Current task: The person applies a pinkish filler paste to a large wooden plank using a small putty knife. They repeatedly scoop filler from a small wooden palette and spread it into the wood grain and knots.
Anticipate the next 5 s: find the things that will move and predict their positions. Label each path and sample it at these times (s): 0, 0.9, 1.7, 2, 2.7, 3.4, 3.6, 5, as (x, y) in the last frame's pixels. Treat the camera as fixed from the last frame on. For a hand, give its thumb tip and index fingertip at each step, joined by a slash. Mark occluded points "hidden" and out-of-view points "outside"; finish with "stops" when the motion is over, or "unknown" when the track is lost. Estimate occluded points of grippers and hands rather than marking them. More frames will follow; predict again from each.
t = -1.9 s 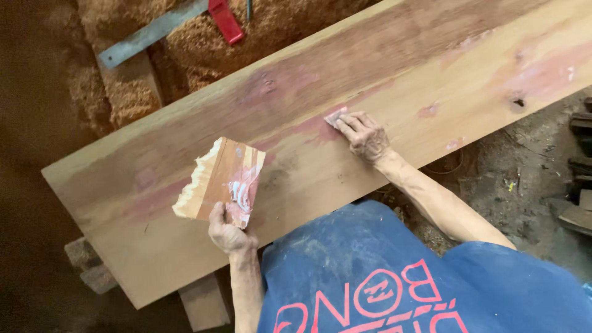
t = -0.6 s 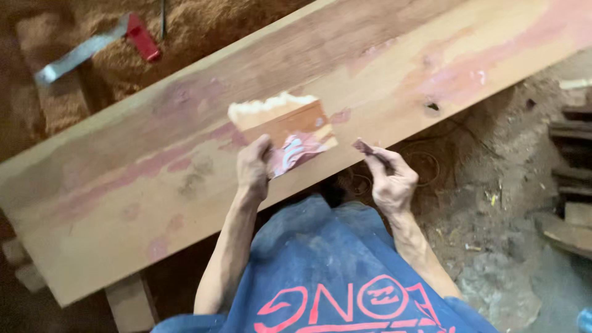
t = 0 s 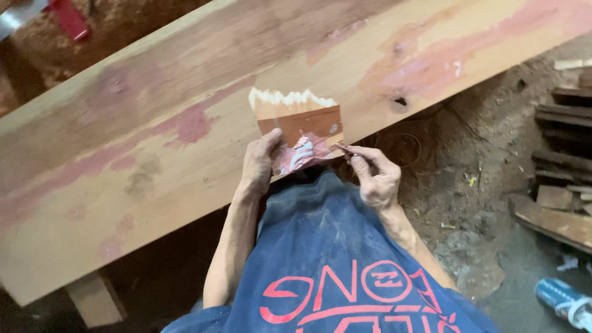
wooden scrap palette with filler paste: (298, 128) (294, 94) (298, 88) (312, 70) (514, 4) (533, 6) (489, 15) (456, 20)
small putty knife blade: (344, 150) (410, 37) (381, 36) (424, 30) outside outside outside outside
left hand: (275, 133)/(288, 139) (282, 114)/(291, 118) (291, 114)/(299, 107) (296, 93)/(305, 97) (485, 20)/(493, 31) (514, 19)/(519, 32) (468, 31)/(476, 40) (439, 35)/(447, 40)
right hand: (354, 157)/(351, 150) (421, 52)/(420, 37) (393, 41)/(382, 30) (429, 38)/(425, 29) outside outside outside outside

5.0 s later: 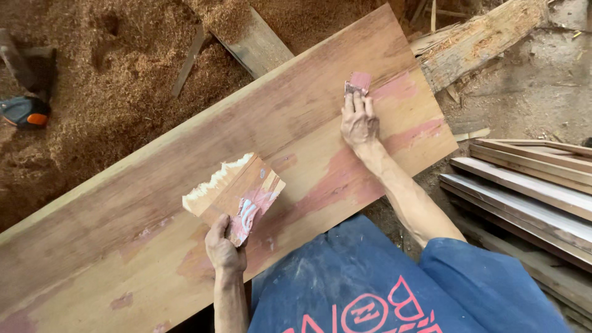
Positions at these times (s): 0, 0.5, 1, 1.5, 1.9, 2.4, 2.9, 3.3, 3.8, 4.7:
wooden scrap palette with filler paste: (236, 196) (223, 190) (211, 187) (180, 234) (173, 245) (163, 255) (197, 233) (170, 276) (169, 314) (164, 301)
small putty knife blade: (356, 89) (353, 75) (285, 138) (308, 108) (254, 146) (238, 167) (379, 76) (248, 179) (197, 224) (199, 236)
left hand: (222, 215)/(232, 217) (209, 214)/(218, 216) (200, 215)/(207, 217) (176, 262)/(187, 261) (175, 274)/(179, 263) (166, 283)/(170, 275) (190, 260)/(200, 255) (178, 302)/(181, 292) outside/(178, 321) (168, 323)/(173, 308)
right hand: (343, 109)/(349, 95) (346, 81)/(350, 83) (291, 143)/(291, 139) (308, 113)/(312, 115) (257, 152)/(259, 150) (246, 174)/(231, 171) (370, 79)/(374, 84) (251, 181)/(251, 176) (210, 228)/(195, 223) (217, 240)/(196, 238)

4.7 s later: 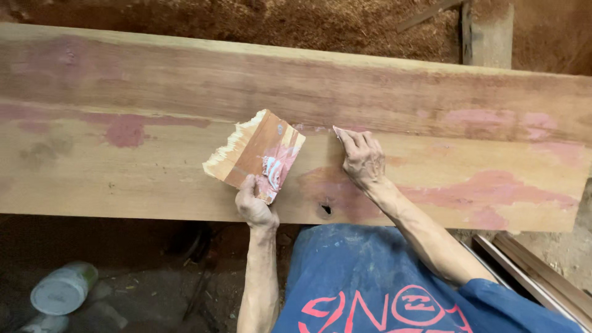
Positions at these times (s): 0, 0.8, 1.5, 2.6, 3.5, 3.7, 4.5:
wooden scrap palette with filler paste: (257, 154) (197, 205) (103, 293) (84, 228) (26, 182) (19, 179) (20, 168)
small putty knife blade: (339, 133) (229, 211) (229, 288) (183, 181) (115, 129) stops
left hand: (248, 174)/(257, 166) (194, 218)/(210, 220) (110, 312)/(125, 315) (76, 248)/(90, 247) (18, 204)/(32, 199) (11, 203)/(28, 198) (12, 190)/(29, 189)
right hand: (348, 150)/(337, 132) (242, 219)/(229, 214) (244, 286)/(227, 290) (191, 185)/(184, 176) (121, 142)/(119, 132) (123, 145)/(118, 132) (132, 148)/(115, 131)

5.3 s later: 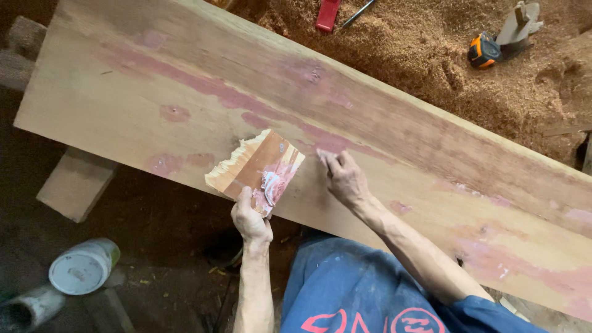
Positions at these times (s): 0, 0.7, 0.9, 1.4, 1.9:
wooden scrap palette with filler paste: (257, 171) (253, 169) (250, 169) (237, 181) (229, 119)
small putty knife blade: (325, 157) (339, 154) (326, 170) (321, 158) (314, 147)
left hand: (244, 186)/(254, 184) (241, 190)/(251, 182) (239, 188)/(249, 181) (234, 199)/(248, 208) (236, 143)/(249, 146)
right hand: (330, 169)/(325, 155) (337, 165)/(337, 157) (331, 180)/(325, 166) (336, 161)/(329, 159) (329, 161)/(324, 151)

